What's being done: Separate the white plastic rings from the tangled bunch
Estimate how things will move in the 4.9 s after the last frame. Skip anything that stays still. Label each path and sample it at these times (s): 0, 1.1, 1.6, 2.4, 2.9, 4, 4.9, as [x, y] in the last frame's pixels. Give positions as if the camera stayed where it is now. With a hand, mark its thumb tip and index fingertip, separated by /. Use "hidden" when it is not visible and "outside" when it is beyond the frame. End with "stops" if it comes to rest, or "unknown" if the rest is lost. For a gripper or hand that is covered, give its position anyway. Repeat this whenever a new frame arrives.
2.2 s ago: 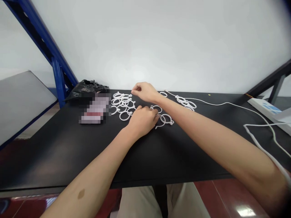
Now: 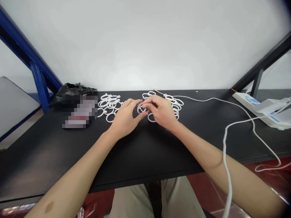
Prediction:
white plastic ring: [145, 108] [145, 108] [145, 109] [139, 101] [143, 109] [143, 110] hidden
left hand: [146, 112]/[144, 103] [111, 115]/[104, 108] [119, 112]/[116, 107] [142, 102]/[141, 100] [147, 112]/[144, 102] [146, 112]/[144, 106] [125, 97]/[117, 96]
right hand: [144, 103]/[143, 107] [147, 105]/[147, 107] [144, 111]/[146, 112] [143, 104]/[142, 108] [144, 104]/[143, 107] [143, 105]/[143, 108] [146, 111]/[149, 112]

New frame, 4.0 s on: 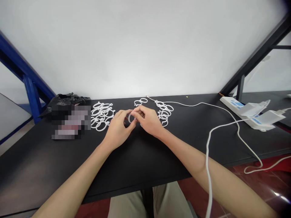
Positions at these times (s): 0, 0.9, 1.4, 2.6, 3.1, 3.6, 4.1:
white plastic ring: hidden hidden hidden [134, 109] [134, 116] [122, 109] [116, 109]
left hand: [135, 119]/[134, 113] [117, 105]/[109, 103] [137, 118]/[136, 114] [131, 111]/[130, 107] [139, 117]/[138, 112] [126, 111]/[124, 105] [119, 111]/[116, 102]
right hand: [132, 112]/[132, 115] [137, 118]/[140, 118] [139, 117]/[142, 114] [135, 108]/[133, 106] [136, 109]/[135, 114] [140, 106]/[140, 106] [142, 111]/[134, 104]

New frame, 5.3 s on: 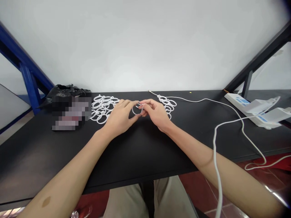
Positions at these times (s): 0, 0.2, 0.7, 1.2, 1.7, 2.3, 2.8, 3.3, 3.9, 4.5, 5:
white plastic ring: [137, 109] [138, 110] [141, 114] [123, 108] [117, 109] hidden hidden hidden hidden hidden hidden
white plastic ring: [146, 94] [146, 94] [146, 94] [146, 94] [141, 107] [135, 111] [136, 112] [129, 108] hidden hidden hidden
left hand: [138, 113]/[139, 103] [139, 115]/[140, 105] [143, 117]/[143, 112] [127, 111]/[124, 104] [121, 112]/[119, 103] [137, 115]/[137, 107] [139, 117]/[140, 109] [133, 111]/[132, 102] [113, 104]/[106, 98] [128, 107]/[129, 99] [133, 107]/[134, 108]
right hand: [143, 104]/[140, 104] [142, 103]/[140, 105] [141, 105]/[143, 109] [141, 107]/[142, 103] [145, 110]/[144, 109] [140, 109]/[135, 109] [138, 109]/[138, 112] [143, 106]/[145, 103] [150, 111]/[147, 111] [140, 106]/[138, 104] [136, 110]/[136, 106]

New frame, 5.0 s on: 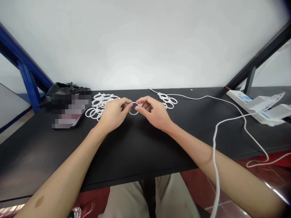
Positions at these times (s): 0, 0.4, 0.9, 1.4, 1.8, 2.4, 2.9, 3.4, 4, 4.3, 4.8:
white plastic ring: hidden hidden hidden hidden hidden [151, 107] [152, 107] [143, 108] [140, 112] [138, 110] [137, 110]
left hand: [133, 105]/[134, 106] [137, 111]/[140, 104] [140, 114]/[141, 108] [120, 102]/[114, 97] [119, 104]/[114, 99] [120, 105]/[116, 100] [121, 105]/[115, 100] [139, 112]/[136, 101] [141, 116]/[140, 111] [137, 115]/[141, 106] [140, 114]/[139, 107]
right hand: [136, 108]/[136, 104] [140, 105]/[139, 107] [136, 109]/[136, 111] [151, 107]/[155, 107] [150, 110]/[149, 109] [150, 109]/[149, 107] [156, 104]/[150, 100] [147, 101]/[141, 100] [141, 106]/[139, 105] [139, 105]/[138, 105] [137, 107]/[137, 106]

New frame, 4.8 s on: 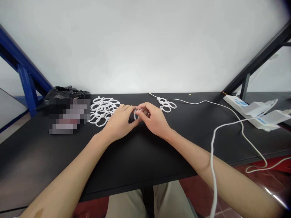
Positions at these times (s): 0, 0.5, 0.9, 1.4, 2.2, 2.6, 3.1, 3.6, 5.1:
white plastic ring: [137, 114] [138, 117] [138, 117] [136, 113] [118, 108] hidden hidden hidden hidden
white plastic ring: hidden hidden hidden hidden [149, 112] [138, 110] [137, 112] [136, 113] hidden
left hand: [140, 118]/[139, 112] [141, 120]/[139, 115] [141, 120]/[139, 116] [140, 118]/[139, 110] [121, 110]/[117, 103] [132, 114]/[130, 104] [139, 117]/[137, 110] [138, 116]/[136, 110] [134, 116]/[135, 109]
right hand: [137, 111]/[136, 110] [137, 112]/[137, 115] [138, 112]/[138, 116] [138, 110]/[138, 111] [146, 113]/[148, 111] [141, 112]/[140, 114] [137, 112]/[138, 107] [138, 110]/[137, 110] [154, 107]/[154, 102]

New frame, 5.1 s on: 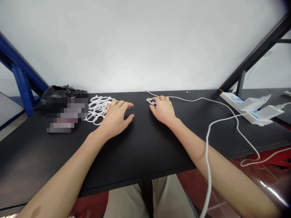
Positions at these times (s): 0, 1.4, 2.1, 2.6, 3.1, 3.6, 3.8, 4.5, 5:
white plastic ring: [152, 102] [134, 106] [137, 108] [135, 108] hidden hidden hidden hidden hidden
white plastic ring: hidden [144, 126] [144, 126] [144, 126] [144, 126] [144, 126] [144, 126] [144, 126] [145, 120]
left hand: [132, 114]/[133, 107] [133, 107]/[133, 107] [139, 112]/[137, 114] [137, 110]/[138, 110] [102, 101]/[103, 102] [114, 105]/[111, 103] [115, 105]/[112, 102] [119, 105]/[108, 100] [118, 106]/[109, 101]
right hand: [152, 104]/[152, 100] [132, 114]/[133, 114] [139, 103]/[137, 107] [139, 103]/[138, 102] [139, 109]/[139, 112] [138, 115]/[141, 116] [140, 113]/[141, 115] [135, 118]/[140, 115] [140, 110]/[141, 111]

